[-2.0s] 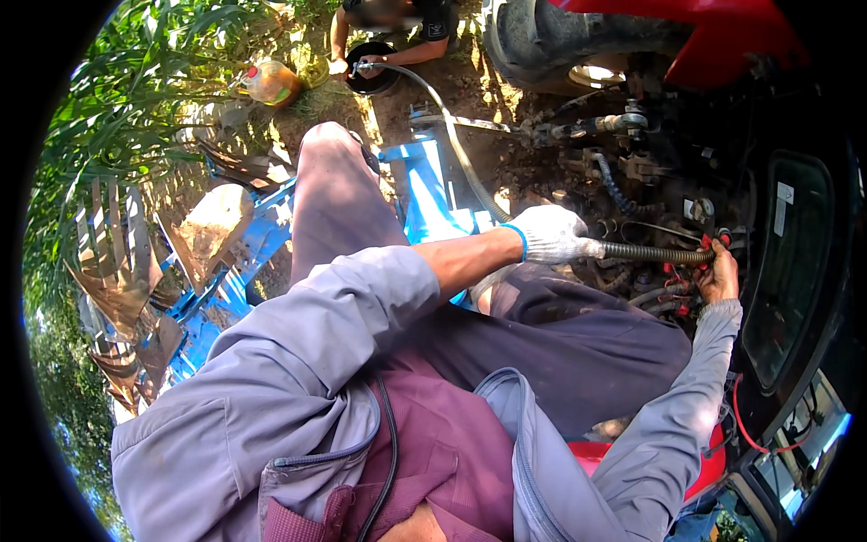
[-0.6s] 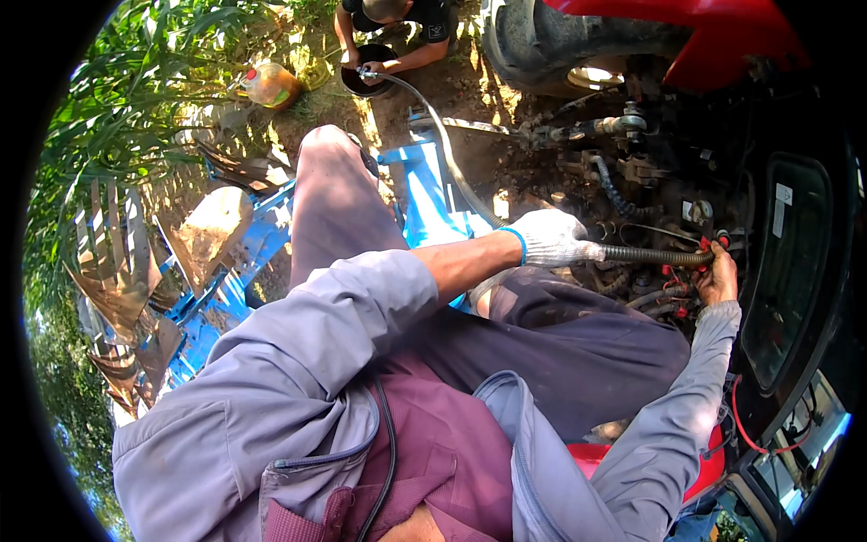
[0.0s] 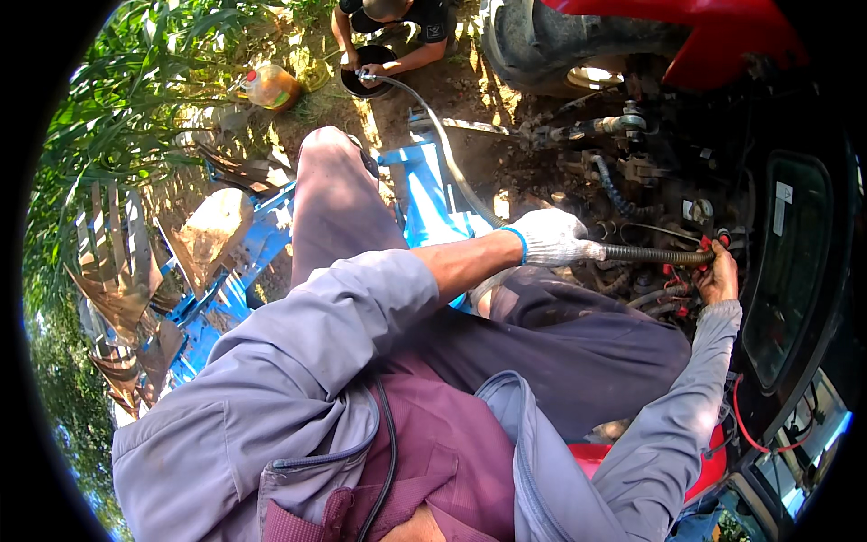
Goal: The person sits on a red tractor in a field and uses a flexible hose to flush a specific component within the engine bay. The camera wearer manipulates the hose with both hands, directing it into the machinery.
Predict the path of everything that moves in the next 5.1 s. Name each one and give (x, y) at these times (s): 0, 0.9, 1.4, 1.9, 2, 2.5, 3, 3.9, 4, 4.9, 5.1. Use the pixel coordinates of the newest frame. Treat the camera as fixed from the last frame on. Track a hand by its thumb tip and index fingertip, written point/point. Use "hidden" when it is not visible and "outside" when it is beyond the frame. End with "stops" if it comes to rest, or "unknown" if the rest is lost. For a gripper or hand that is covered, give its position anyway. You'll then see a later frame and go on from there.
clear ribbed flexible hose: (616, 252) (613, 254) (601, 255) (596, 253) (606, 257) (610, 258) (613, 253) (614, 254) (614, 254) (616, 255) (607, 253)

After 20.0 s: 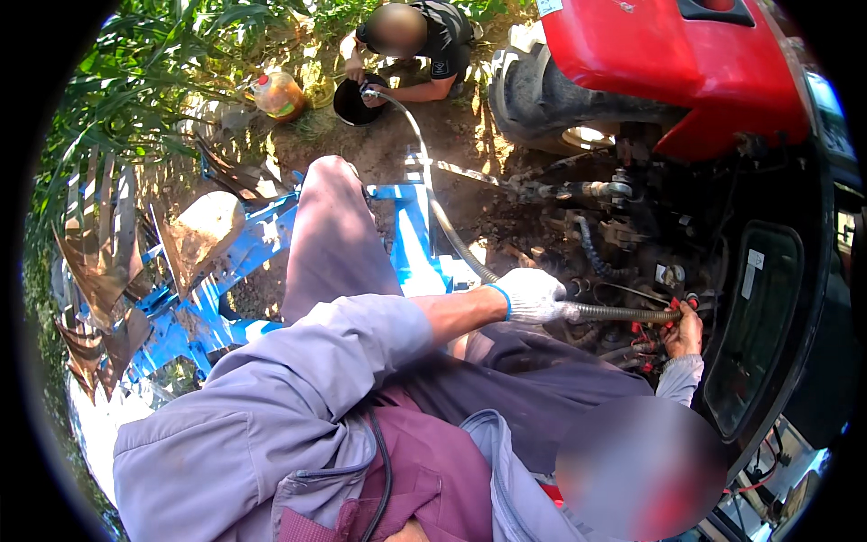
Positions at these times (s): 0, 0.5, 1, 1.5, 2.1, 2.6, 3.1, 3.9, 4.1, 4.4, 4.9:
clear ribbed flexible hose: (591, 313) (585, 311) (581, 310) (560, 314) (566, 320) (568, 323) (566, 325) (581, 322) stops
left hand: (577, 315)/(551, 304) (573, 311)/(546, 303) (570, 313)/(543, 305) (547, 314)/(531, 307) (552, 319)/(538, 308) (552, 320)/(533, 309) (556, 321)/(535, 312) (563, 320)/(543, 313) (565, 321)/(545, 311) (561, 319)/(543, 308) (564, 321)/(541, 315)
right hand: (685, 300)/(677, 301) (682, 298)/(675, 302) (684, 302)/(677, 307) (678, 311)/(670, 315) (687, 323)/(677, 327) (688, 323)/(682, 325) (688, 318)/(681, 321) (695, 313)/(685, 319) (699, 319)/(689, 324) (694, 313)/(685, 318) (692, 312)/(683, 319)

